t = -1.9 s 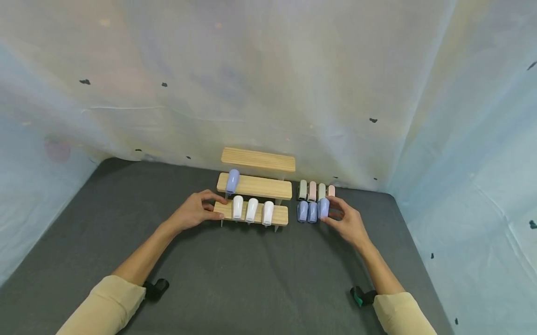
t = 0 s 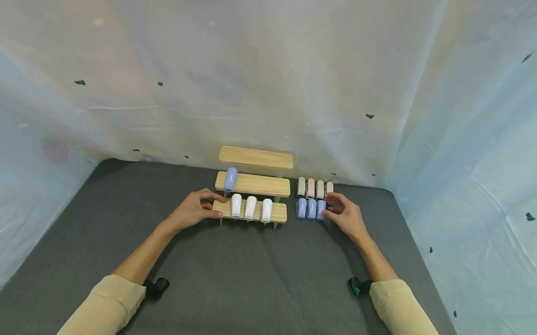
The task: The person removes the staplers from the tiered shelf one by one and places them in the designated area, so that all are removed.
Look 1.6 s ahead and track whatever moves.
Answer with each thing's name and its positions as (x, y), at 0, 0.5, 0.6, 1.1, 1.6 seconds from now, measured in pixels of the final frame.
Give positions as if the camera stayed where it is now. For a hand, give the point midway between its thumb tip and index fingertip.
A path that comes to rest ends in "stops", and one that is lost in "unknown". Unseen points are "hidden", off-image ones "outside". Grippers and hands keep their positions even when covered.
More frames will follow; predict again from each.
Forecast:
right hand: (321, 204) (316, 197) (314, 196) (297, 191) (280, 187)

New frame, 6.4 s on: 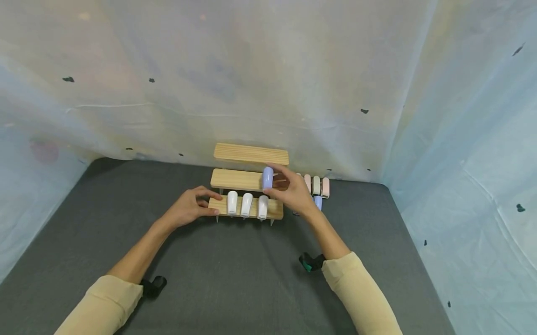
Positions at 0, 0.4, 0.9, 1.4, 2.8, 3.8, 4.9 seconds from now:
blue mini stapler: hidden (276, 180) (290, 184) (304, 190) (327, 201) (327, 205) (326, 206)

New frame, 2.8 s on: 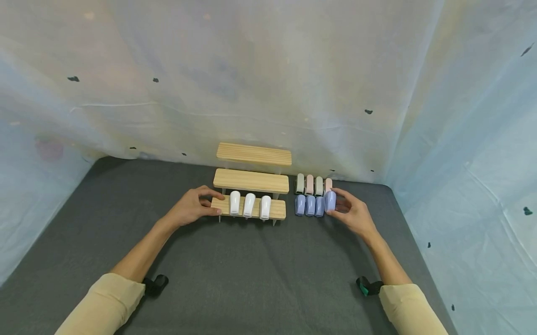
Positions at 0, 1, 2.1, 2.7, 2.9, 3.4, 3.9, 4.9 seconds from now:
right hand: (327, 202) (327, 207) (327, 206) (322, 202) (318, 202) (304, 205) (288, 207) (266, 207)

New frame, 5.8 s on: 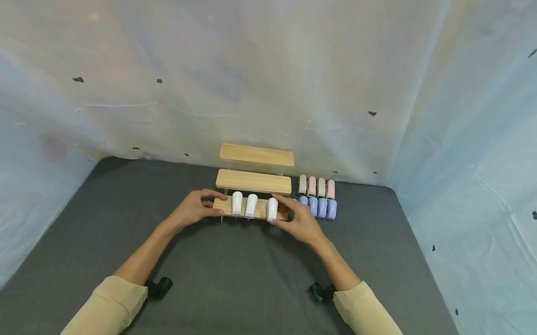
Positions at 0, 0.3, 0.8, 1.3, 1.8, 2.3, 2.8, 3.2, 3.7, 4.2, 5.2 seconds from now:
white mini stapler: hidden (280, 210) (291, 212) (301, 216) (308, 220) (309, 225) (308, 227) (308, 227) (308, 227) (308, 227) hidden

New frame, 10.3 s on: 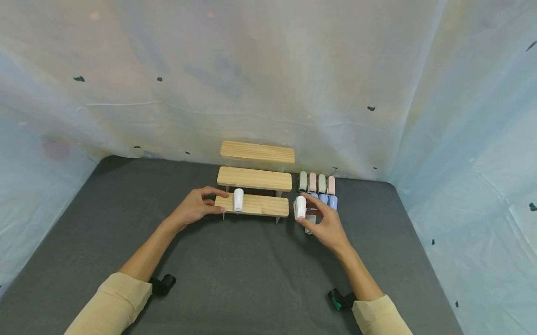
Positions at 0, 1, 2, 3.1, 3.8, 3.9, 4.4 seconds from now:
white mini stapler: hidden (322, 214) (321, 222) stops

